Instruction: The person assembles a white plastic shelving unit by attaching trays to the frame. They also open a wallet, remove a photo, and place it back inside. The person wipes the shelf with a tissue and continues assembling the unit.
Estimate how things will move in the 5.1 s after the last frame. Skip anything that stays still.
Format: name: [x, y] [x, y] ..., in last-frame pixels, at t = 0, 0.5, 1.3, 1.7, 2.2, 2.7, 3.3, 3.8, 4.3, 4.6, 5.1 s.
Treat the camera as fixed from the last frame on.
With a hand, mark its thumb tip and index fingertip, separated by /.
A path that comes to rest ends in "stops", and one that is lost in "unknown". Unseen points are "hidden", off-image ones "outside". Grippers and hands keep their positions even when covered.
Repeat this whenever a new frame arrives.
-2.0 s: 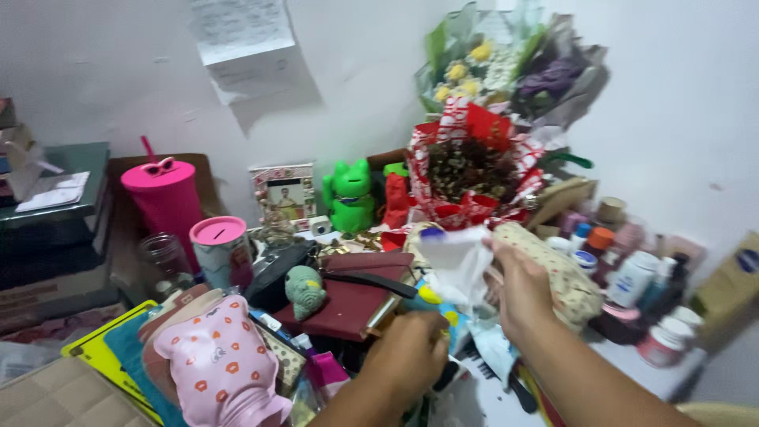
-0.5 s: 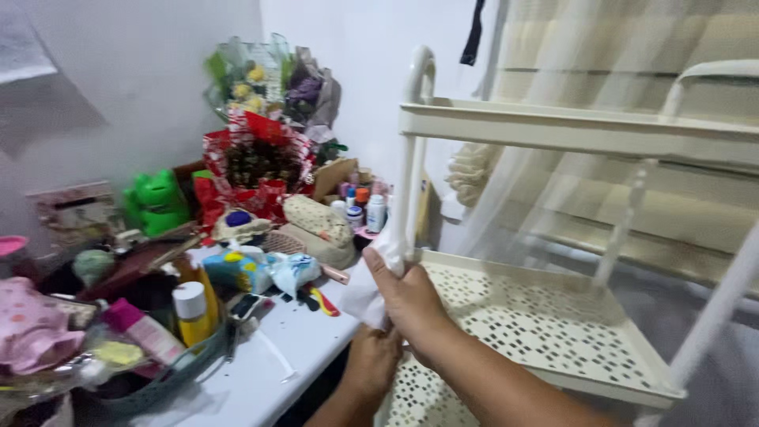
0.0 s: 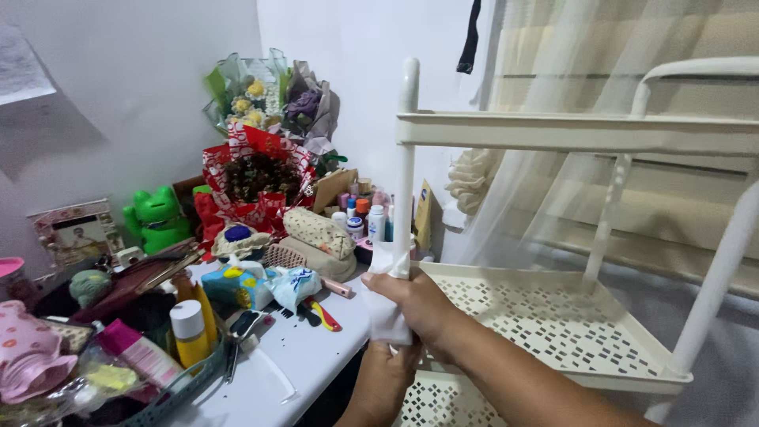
white tissue: [387, 297] [394, 285] [734, 365] [723, 341] [731, 309] [724, 345] [690, 336] [622, 275] [656, 230] [650, 224] [633, 141]
white perforated tray with handles: [575, 130] [581, 122] [555, 141] [563, 135] [561, 134] [542, 141] [503, 146] [498, 132] [487, 135] [479, 128] [437, 89]
white plastic shelving unit: [540, 326] [539, 323] [486, 358] [497, 366] [486, 354] [492, 361] [475, 364] [483, 339] [491, 336] [488, 336] [479, 333]
left hand: [416, 338]/[407, 323] [445, 355]/[407, 300] [382, 348]/[364, 291] outside/[583, 397] outside/[600, 418] outside [615, 406]/[599, 398] [628, 347]/[610, 311] [644, 359]/[625, 318] [645, 351]/[623, 320] [631, 349]/[610, 323]
right hand: [370, 277]/[368, 289] [380, 267]/[373, 278] [666, 337]/[723, 351] [667, 323]/[653, 336] [704, 308]/[751, 361] [724, 318]/[670, 354] [659, 339]/[634, 334] [632, 252]/[613, 265] [618, 236]/[615, 250] [610, 235]/[608, 252] [616, 172]/[601, 175]

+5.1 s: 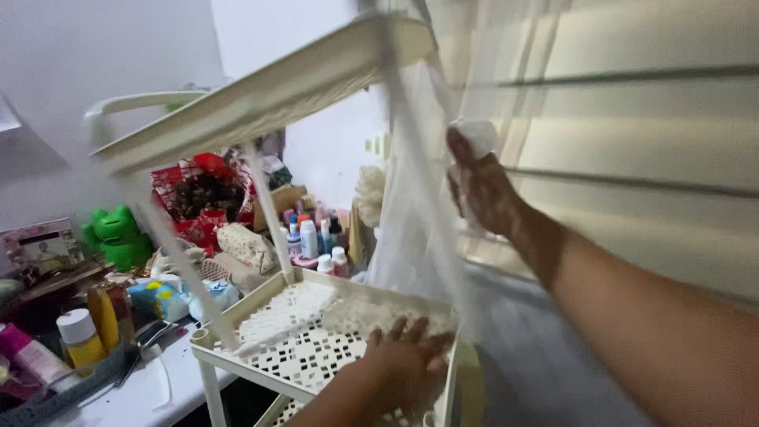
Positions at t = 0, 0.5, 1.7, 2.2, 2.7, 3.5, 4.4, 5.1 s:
white tissue: [474, 138] [484, 232] [507, 200] [29, 399] [27, 325] hidden hidden hidden
white perforated tray with handles: [273, 101] [307, 113] [262, 162] [262, 162] [262, 162] [262, 162] [291, 143] [328, 124]
white plastic shelving unit: [320, 344] [323, 350] outside outside outside outside [318, 343] [337, 320]
left hand: [446, 357]/[448, 329] [431, 318]/[419, 298] [301, 273]/[359, 287] [40, 378]/[101, 353] [10, 344]/[42, 314] [214, 266]/[225, 243] [256, 317]/[257, 280] [265, 303]/[264, 291]
right hand: [458, 170]/[456, 175] [449, 242]/[446, 255] [439, 237]/[489, 185] outside/[7, 347] [39, 392]/[64, 299] [227, 269]/[233, 224] [252, 248]/[259, 250] [275, 246]/[274, 250]

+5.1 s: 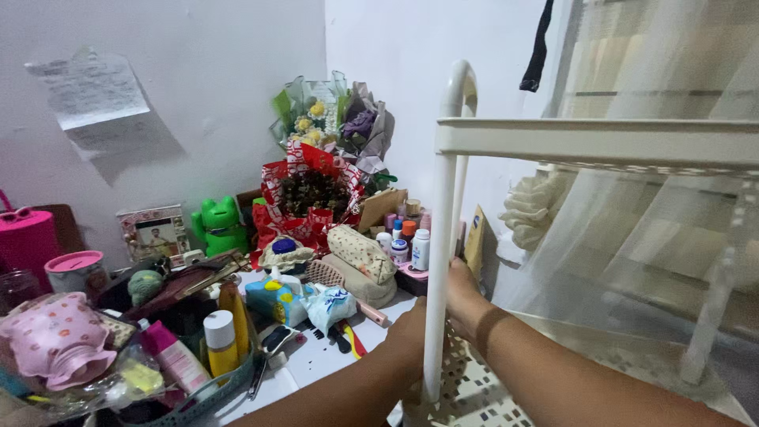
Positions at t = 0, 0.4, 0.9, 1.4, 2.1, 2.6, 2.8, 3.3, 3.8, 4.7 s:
white tissue: hidden hidden hidden hidden [407, 351] outside outside outside outside outside
white perforated tray with handles: [599, 142] [598, 153] [609, 154] [647, 36] [649, 138] [204, 153] hidden hidden hidden hidden
white plastic shelving unit: [569, 380] [564, 381] [561, 378] [502, 379] hidden hidden hidden hidden hidden hidden
left hand: [443, 333]/[433, 317] [443, 348]/[437, 314] [439, 348]/[433, 307] [431, 324]/[424, 309] [392, 227]/[441, 261] [310, 283]/[365, 277] [154, 218]/[209, 259] outside outside outside
right hand: [439, 265]/[433, 268] [438, 256]/[435, 273] [435, 247]/[435, 261] [453, 191]/[447, 210] [403, 340]/[410, 346] [378, 384]/[395, 363] [280, 385]/[302, 327] outside outside outside

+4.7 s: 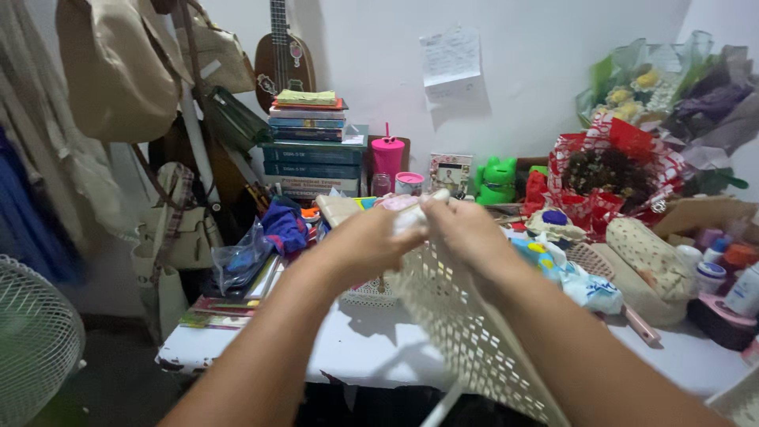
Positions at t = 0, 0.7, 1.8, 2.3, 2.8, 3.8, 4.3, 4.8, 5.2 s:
white tissue: [407, 222] [371, 287] [365, 341] [280, 385] [271, 391] [247, 395] hidden hidden hidden
white perforated tray with handles: [468, 314] [466, 337] outside outside outside outside outside [420, 384] [396, 372]
bunch of white plastic poles: hidden hidden hidden hidden [297, 377] [283, 381] outside outside outside
left hand: [422, 238]/[405, 247] [376, 271]/[377, 267] [353, 380]/[364, 370] [365, 386]/[357, 389] [355, 362]/[355, 356] [342, 336]/[348, 336] [399, 389]/[399, 382] [409, 395]/[417, 377] [394, 389]/[395, 402]
right hand: [429, 199]/[425, 224] [472, 224]/[491, 259] [387, 327]/[405, 338] [395, 348]/[409, 379] [467, 324]/[480, 343] [485, 391]/[496, 409] [422, 341]/[428, 356] [425, 335]/[432, 363] [423, 335]/[420, 354]

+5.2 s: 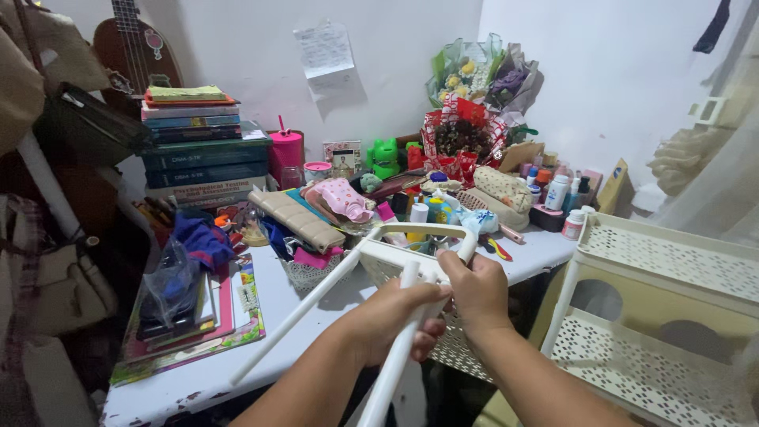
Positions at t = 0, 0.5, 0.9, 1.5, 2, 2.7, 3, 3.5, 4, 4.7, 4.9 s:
white tissue: hidden hidden hidden hidden hidden [362, 403] [356, 403] [345, 405] [334, 407] [262, 311] [249, 293]
white perforated tray with handles: [427, 291] [480, 305] [455, 314] [441, 318] [468, 356] [486, 365] [510, 345] [486, 279] [507, 221] [426, 238] [412, 178]
bunch of white plastic poles: [391, 368] [356, 384] [330, 327] [339, 352] [378, 362] [381, 367] [390, 363] [425, 362] [328, 358] [323, 361] [309, 372]
left hand: [445, 293]/[443, 305] [406, 352]/[402, 350] [376, 269]/[363, 258] [368, 277]/[362, 278] [409, 288]/[390, 282] [423, 305]/[416, 324] [442, 311]/[438, 311] [462, 301]/[450, 279] [369, 311]/[373, 308] [306, 273]/[307, 284] [289, 291]/[287, 302]
right hand: [443, 252]/[438, 271] [500, 238]/[496, 254] [485, 251]/[480, 263] [483, 273]/[493, 267] [416, 293]/[424, 287] [438, 313]/[447, 303] [459, 299]/[465, 291] [449, 241]/[461, 265] [535, 191]/[543, 201] [534, 190]/[513, 193] [520, 162]/[489, 163]

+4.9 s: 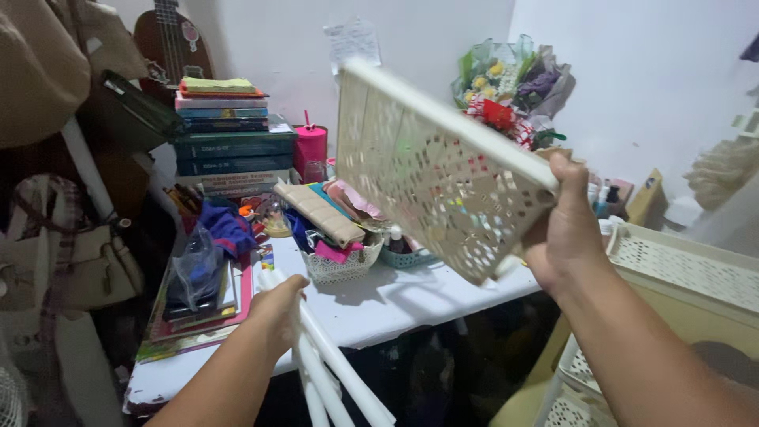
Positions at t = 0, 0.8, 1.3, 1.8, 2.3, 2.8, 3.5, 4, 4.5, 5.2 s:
white tissue: [268, 280] [254, 267] [253, 271] [257, 273] [250, 294] [235, 225] [249, 263] [298, 352] [323, 381] [328, 400]
white perforated tray with handles: [439, 172] [335, 138] [352, 118] [358, 129] [349, 132] [323, 175] [276, 216] [273, 252] [240, 270] [299, 255]
bunch of white plastic poles: [323, 362] [282, 307] [289, 304] [294, 309] [294, 309] [294, 309] hidden hidden hidden hidden
left hand: [307, 280]/[304, 291] [283, 265]/[240, 279] [267, 265]/[255, 279] [254, 277]/[256, 273] [228, 274]/[234, 265] [189, 203]/[198, 201] [297, 175]/[279, 149] [261, 250]/[280, 262] [255, 303]/[235, 320] [293, 297]/[277, 301]
right hand: [554, 160]/[520, 161] [339, 170]/[345, 175] [407, 104]/[388, 112] [420, 111]/[397, 115] [424, 127]/[400, 125] [408, 170]/[375, 169] [368, 188]/[333, 189] [294, 304]/[301, 308] [363, 248]/[373, 246] [375, 249]/[359, 263]

